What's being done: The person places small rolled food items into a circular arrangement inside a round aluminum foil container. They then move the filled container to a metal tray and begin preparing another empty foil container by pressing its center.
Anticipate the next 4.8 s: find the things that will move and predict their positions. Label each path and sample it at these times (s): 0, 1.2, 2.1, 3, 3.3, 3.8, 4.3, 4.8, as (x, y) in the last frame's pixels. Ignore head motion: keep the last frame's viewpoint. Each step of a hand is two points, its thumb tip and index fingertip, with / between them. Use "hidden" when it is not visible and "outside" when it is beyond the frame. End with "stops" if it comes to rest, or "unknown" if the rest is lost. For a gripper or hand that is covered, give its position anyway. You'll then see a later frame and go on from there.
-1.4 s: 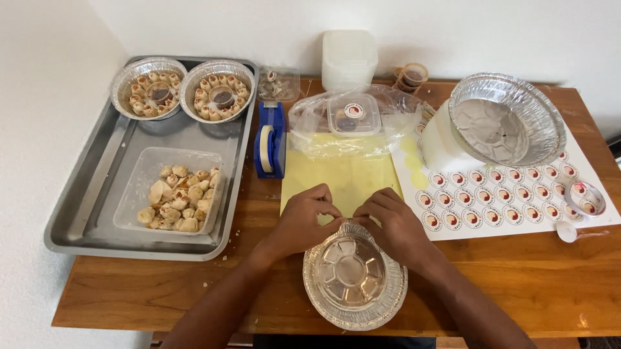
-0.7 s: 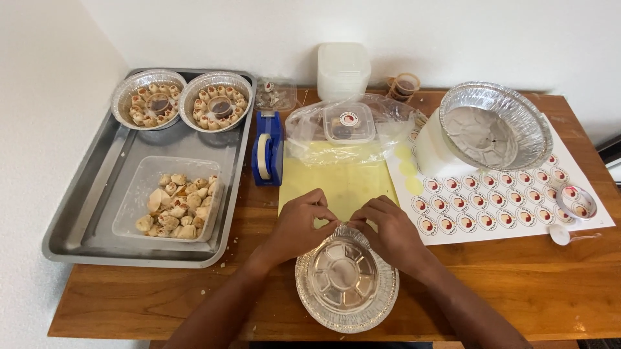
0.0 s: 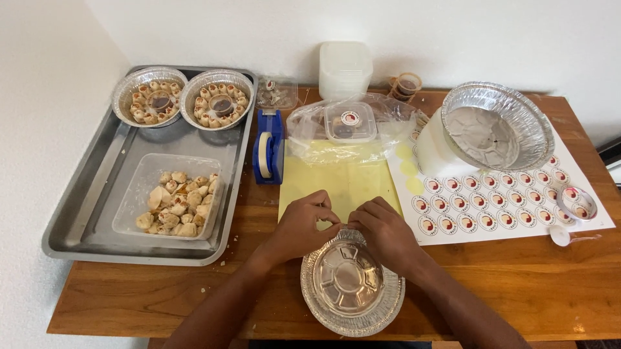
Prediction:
empty round aluminum foil container: (352, 281) (356, 279) (351, 276) (352, 262) (349, 262) (355, 267) (354, 270) (349, 272)
left hand: (340, 227)/(338, 227) (339, 225)/(338, 227) (337, 221)/(336, 224) (332, 213)/(331, 215) (331, 214)/(330, 216) (334, 218)/(334, 220) stops
right hand: (350, 222)/(349, 223) (355, 219)/(351, 219) (353, 218)/(350, 219) (360, 210)/(360, 211) (360, 212)/(359, 212) (357, 215)/(356, 215) (356, 214)/(355, 216) (351, 217)/(351, 216)

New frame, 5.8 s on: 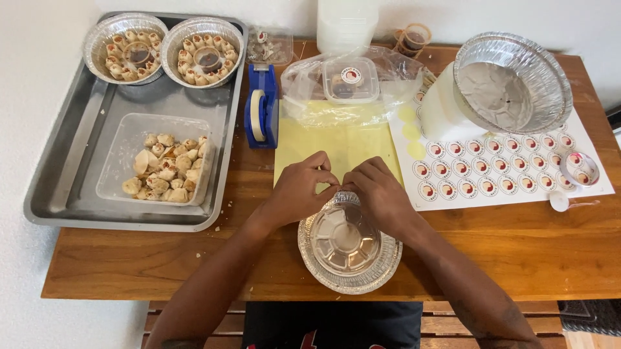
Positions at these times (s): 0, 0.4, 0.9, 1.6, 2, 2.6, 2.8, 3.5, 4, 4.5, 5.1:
empty round aluminum foil container: (348, 241) (347, 240) (336, 232) (350, 150) (345, 138) (344, 139) (345, 141) (357, 181) (359, 166) (345, 163) (343, 169)
left hand: (336, 187)/(335, 189) (336, 185)/(334, 187) (331, 178)/(328, 180) (308, 151)/(315, 151) (285, 137)/(283, 131) (289, 139)/(283, 125) (287, 139)/(282, 133) (320, 155)/(320, 152) (342, 168)/(339, 175) (341, 173)/(343, 186) (329, 187)/(349, 191)
right hand: (346, 184)/(344, 185) (346, 181)/(346, 183) (350, 179)/(351, 177) (382, 160)/(392, 144) (378, 161)/(395, 140) (393, 159)/(404, 150) (396, 160)/(404, 155) (397, 157)/(405, 148) (381, 169)/(384, 172) (375, 175)/(371, 192) (365, 180)/(361, 197)

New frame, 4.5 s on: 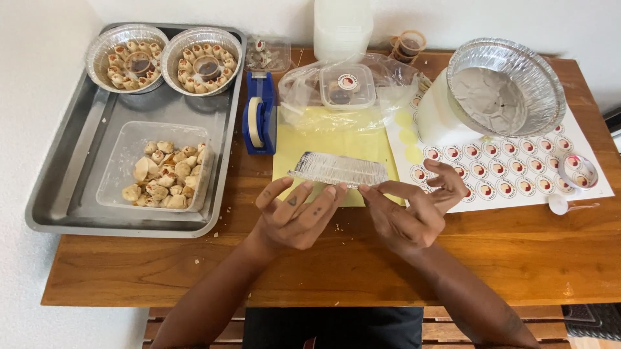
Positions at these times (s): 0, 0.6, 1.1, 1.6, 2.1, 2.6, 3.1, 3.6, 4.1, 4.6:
empty round aluminum foil container: (340, 171) (338, 176) (339, 177) (336, 177) (346, 172) (345, 162) (331, 170) (345, 183) (339, 183) (338, 184)
left hand: (337, 180)/(338, 193) (325, 194)/(345, 198) (333, 193)/(354, 206) (330, 194)/(342, 204) (301, 150)/(296, 156) (295, 153)/(293, 158) (302, 167)/(299, 170) (333, 193)/(338, 201) (330, 194)/(337, 204) (335, 189)/(338, 204)
right hand: (369, 182)/(365, 198) (359, 187)/(355, 204) (366, 190)/(355, 197) (359, 195)/(359, 206) (389, 183)/(392, 185) (394, 162)/(403, 160) (373, 167)/(389, 158) (379, 187)/(384, 188) (375, 182)/(378, 187) (364, 188)/(368, 189)

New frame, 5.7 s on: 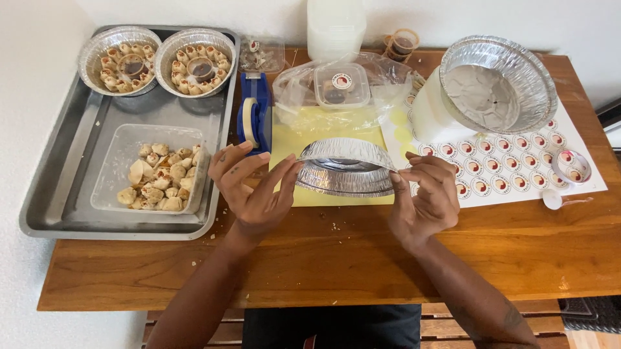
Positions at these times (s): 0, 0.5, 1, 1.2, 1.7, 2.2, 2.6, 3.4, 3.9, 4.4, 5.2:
empty round aluminum foil container: (345, 167) (345, 171) (343, 182) (348, 183) (346, 173) (340, 182) (338, 188) (341, 198) (339, 195) (338, 194) (341, 187)
left hand: (297, 161)/(293, 159) (299, 164)/(295, 167) (312, 169)/(309, 170) (311, 165)/(310, 164) (307, 170)/(306, 170) (316, 176)/(315, 176) (317, 178)/(316, 177) (327, 180)/(331, 183) (329, 185)/(334, 193) (335, 189)/(333, 198) (335, 190)/(335, 197)
right hand: (396, 168)/(402, 170) (390, 166)/(397, 170) (381, 169)/(388, 168) (391, 167)/(397, 166) (393, 161)/(398, 160) (386, 162)/(387, 164) (379, 166)/(381, 168) (368, 178)/(373, 180) (369, 181)/(370, 182) (366, 184)/(368, 185) (369, 186)/(370, 187)

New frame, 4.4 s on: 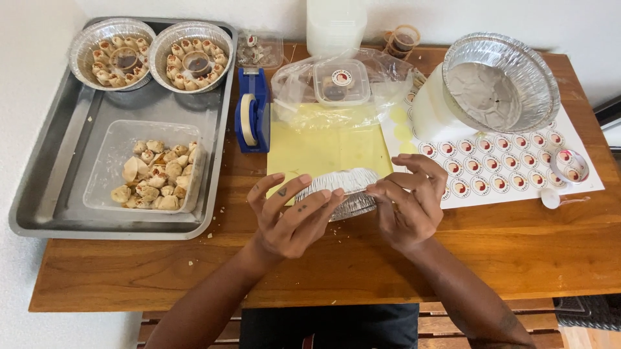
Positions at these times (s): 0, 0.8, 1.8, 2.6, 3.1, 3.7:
empty round aluminum foil container: (340, 194) (343, 186) (336, 165) (327, 169) (303, 178) (315, 172)
left hand: (337, 189)/(335, 198) (337, 190)/(338, 197) (310, 171)/(288, 133) (286, 157)/(291, 161) (280, 170)/(275, 153) (292, 180)/(287, 156)
right hand: (368, 183)/(370, 185) (372, 185)/(373, 187) (374, 163)/(385, 139) (366, 170)/(363, 173) (315, 173)/(301, 183) (154, 155)/(138, 157)

